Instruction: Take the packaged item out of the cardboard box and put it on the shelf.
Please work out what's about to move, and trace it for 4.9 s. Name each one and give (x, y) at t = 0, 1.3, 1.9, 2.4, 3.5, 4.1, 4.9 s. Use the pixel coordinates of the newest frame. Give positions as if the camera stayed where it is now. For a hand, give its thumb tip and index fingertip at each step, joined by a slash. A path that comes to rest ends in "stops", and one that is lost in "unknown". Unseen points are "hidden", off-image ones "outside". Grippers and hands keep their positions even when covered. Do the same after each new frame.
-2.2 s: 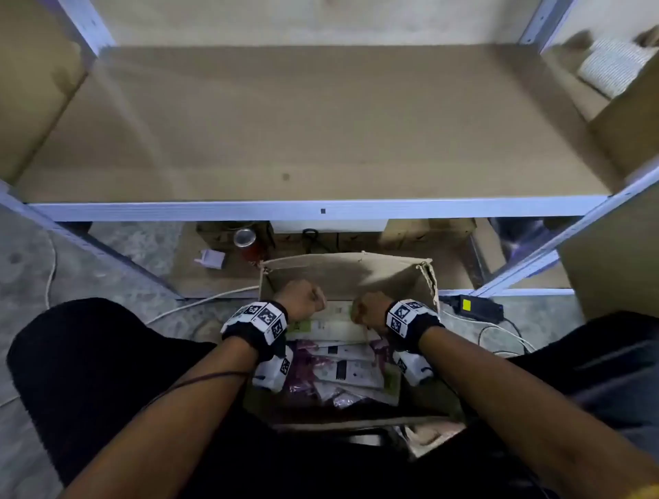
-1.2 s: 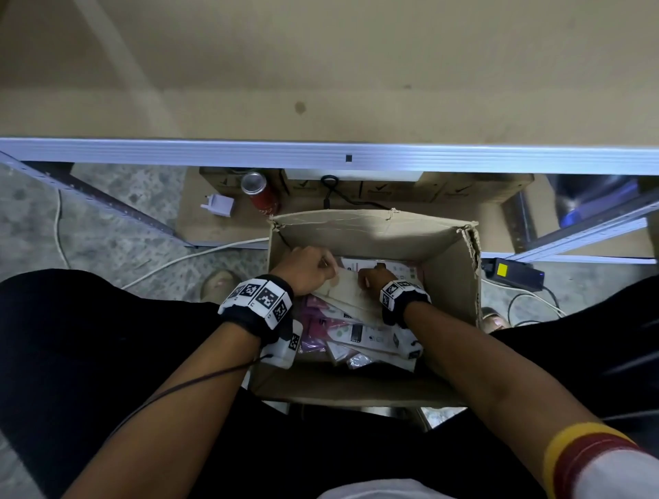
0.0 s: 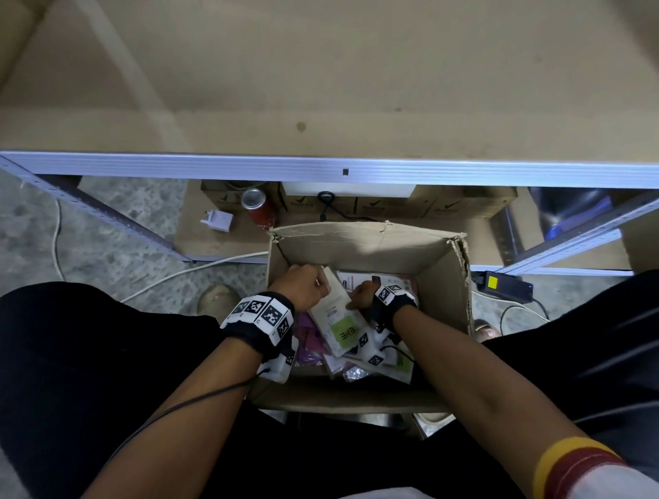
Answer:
cream packets with green label: (336, 314) (392, 276) (395, 287) (394, 287) (397, 290) (388, 285) (393, 296)
pink and white packets: hidden (357, 319) (359, 339) (354, 354) (352, 334) (351, 334) (356, 344)
left hand: (328, 286)/(326, 290) (331, 314)/(328, 294) (333, 322)/(336, 320) (330, 334)/(336, 332) (326, 316)/(328, 315) (324, 318)/(326, 319) (340, 312)/(346, 316)
right hand: (346, 306)/(356, 307) (405, 277)/(405, 273) (407, 286)/(406, 281) (405, 287)/(405, 282) (407, 289)/(406, 285) (401, 281)/(399, 279) (411, 282)/(404, 276)

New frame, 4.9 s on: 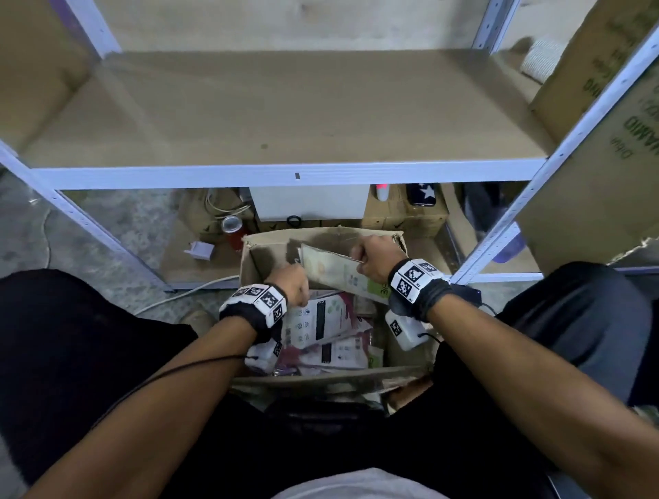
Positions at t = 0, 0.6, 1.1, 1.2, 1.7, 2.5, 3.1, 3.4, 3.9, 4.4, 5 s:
cream packets with green label: (344, 274) (352, 252) (382, 193) (390, 168) (370, 126) (259, 92) (177, 69) (181, 85) stops
pink and white packets: (317, 320) (310, 301) (292, 248) (285, 222) (262, 124) (193, 100) (138, 82) (133, 78) (124, 81) stops
left hand: (304, 299)/(309, 302) (281, 275)/(292, 286) (263, 215)/(267, 217) (245, 192)/(252, 190) (215, 139)/(224, 148) (159, 106)/(166, 103) (99, 84)/(101, 93) (97, 74)/(94, 89) (173, 63)/(178, 79) (269, 206)/(276, 220) (296, 292)/(302, 302)
right hand: (361, 268)/(354, 263) (374, 243)/(369, 238) (411, 180)/(405, 171) (422, 158)/(419, 149) (393, 132)/(394, 131) (283, 98)/(291, 101) (208, 90)/(212, 81) (207, 83)/(212, 72) (261, 94)/(254, 95) (343, 224)/(337, 228) (342, 286)/(341, 292)

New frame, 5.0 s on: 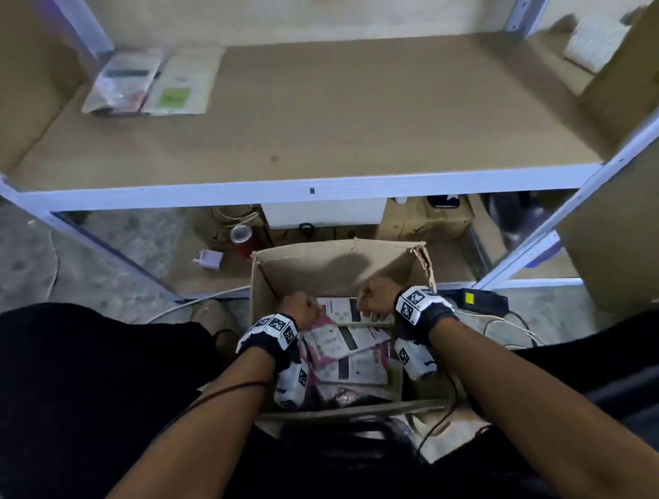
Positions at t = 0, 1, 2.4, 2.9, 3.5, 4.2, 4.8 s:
pink and white packets: hidden hidden hidden hidden (361, 335) (357, 312) (355, 306)
left hand: (311, 310)/(318, 320) (311, 327)/(313, 326) (289, 305)/(291, 315) (297, 311)/(301, 317) (300, 322)/(299, 325) (302, 332)/(298, 324) (314, 358)/(313, 350)
right hand: (361, 303)/(360, 309) (345, 334)/(344, 315) (341, 342)/(336, 346) (351, 345)/(348, 338) (359, 373)/(353, 360) (374, 308)/(375, 302) (375, 302)/(374, 298)

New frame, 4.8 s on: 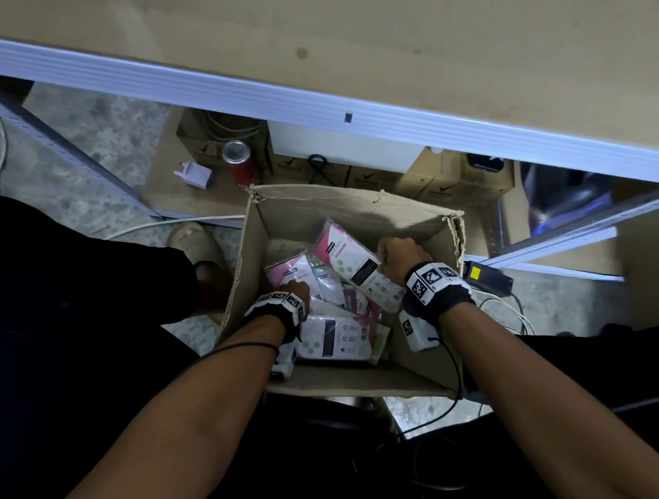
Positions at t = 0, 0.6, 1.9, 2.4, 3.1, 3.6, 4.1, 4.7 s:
pink and white packets: (359, 266) (360, 266) (365, 271) (377, 263) (466, 241) (518, 192) (466, 29) outside
pink and white packets: (332, 336) (340, 340) (345, 343) (346, 341) (368, 321) (415, 40) outside outside
left hand: (302, 308)/(302, 299) (310, 318)/(312, 310) (334, 306)/(338, 306) (334, 274)/(340, 283) (334, 168)/(342, 173) outside outside outside
right hand: (382, 266)/(383, 262) (380, 267)/(382, 261) (384, 261)/(385, 256) (403, 241)/(399, 237) (495, 203)/(494, 190) (544, 151)/(561, 151) (494, 44)/(503, 62) outside

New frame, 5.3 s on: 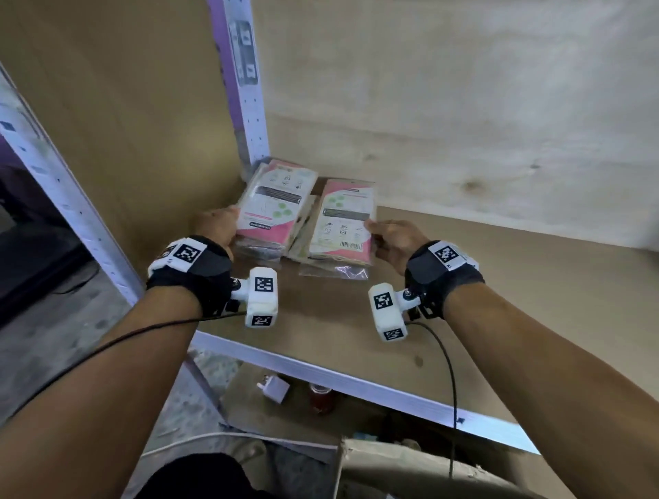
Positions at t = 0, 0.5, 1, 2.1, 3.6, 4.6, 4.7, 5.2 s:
pink and white packets: (342, 224) (326, 226) (324, 228) (341, 281) stops
pink and white packets: (275, 204) (279, 216) (279, 216) (283, 273) stops
left hand: (237, 209)/(242, 214) (244, 212)/(237, 223) (255, 217)/(241, 226) (444, 498)/outside outside outside stops
right hand: (364, 227)/(364, 231) (343, 228)/(346, 233) (347, 231)/(354, 235) outside outside outside outside outside

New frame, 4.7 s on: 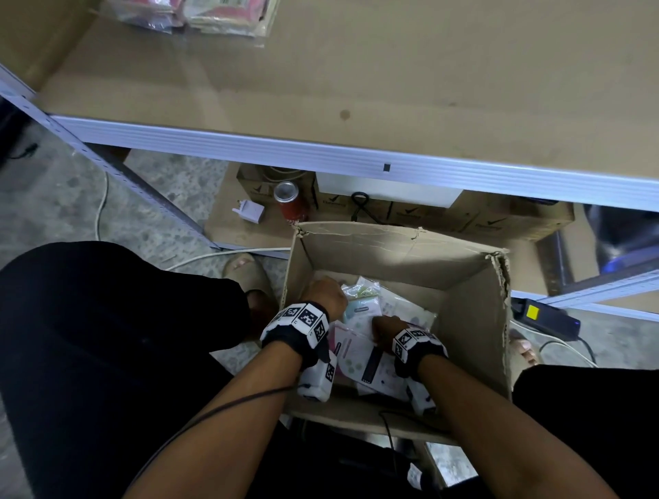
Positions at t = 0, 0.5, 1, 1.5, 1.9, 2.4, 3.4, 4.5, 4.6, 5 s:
pink and white packets: (368, 361) (376, 356) (398, 297) (404, 291) (398, 291) (399, 292) (395, 294) (395, 301) (397, 303) (453, 310)
white packets with black stripe: hidden hidden (375, 367) (379, 366) (365, 362) (371, 363) (366, 347) (375, 355) (375, 354) (398, 328)
left hand: (336, 293)/(336, 299) (339, 297)/(338, 298) (370, 337)/(369, 335) (383, 333)/(387, 323) (355, 316)/(355, 312) (349, 337)/(352, 339) (338, 331)/(341, 334) (354, 324)/(357, 320) (351, 321)/(358, 325) (372, 276)/(379, 282)
right hand: (378, 335)/(378, 333) (387, 332)/(389, 327) (422, 297)/(420, 282) (425, 293)/(419, 272) (425, 290)/(417, 272) (423, 292)/(417, 276) (421, 296)/(414, 281) (424, 292)/(420, 271) (430, 286)/(424, 265) (487, 259)/(480, 246)

